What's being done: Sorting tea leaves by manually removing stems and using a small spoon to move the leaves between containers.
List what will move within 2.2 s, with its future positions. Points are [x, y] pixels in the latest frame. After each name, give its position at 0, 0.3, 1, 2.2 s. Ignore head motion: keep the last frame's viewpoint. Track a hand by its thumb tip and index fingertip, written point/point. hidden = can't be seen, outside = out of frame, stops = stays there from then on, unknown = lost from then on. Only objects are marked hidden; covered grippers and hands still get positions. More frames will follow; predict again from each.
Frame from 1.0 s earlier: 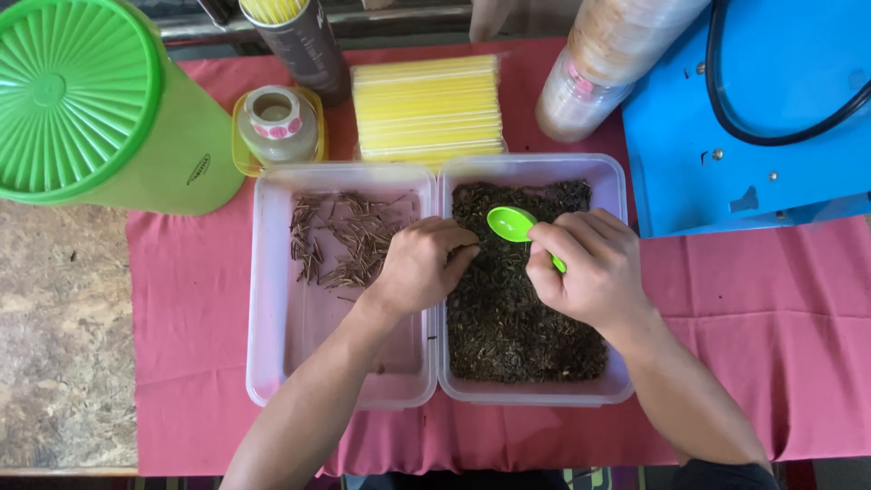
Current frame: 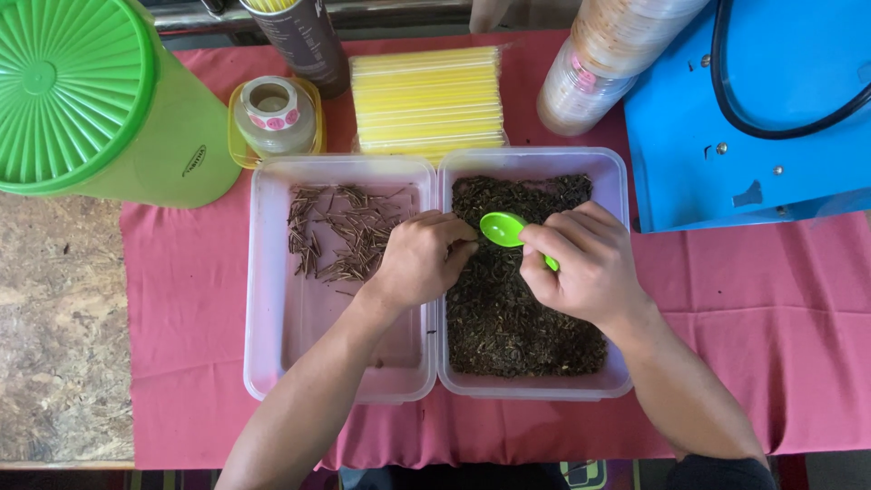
small green plastic spoon: [517, 235] [522, 227] [527, 235] [563, 223]
left hand: [472, 245]/[473, 242] [460, 233]/[466, 231] [358, 249]/[350, 247] [454, 237]/[464, 238]
right hand: [535, 235]/[523, 244] [542, 226]/[532, 231] [545, 227]/[535, 231] [573, 211]/[579, 226]

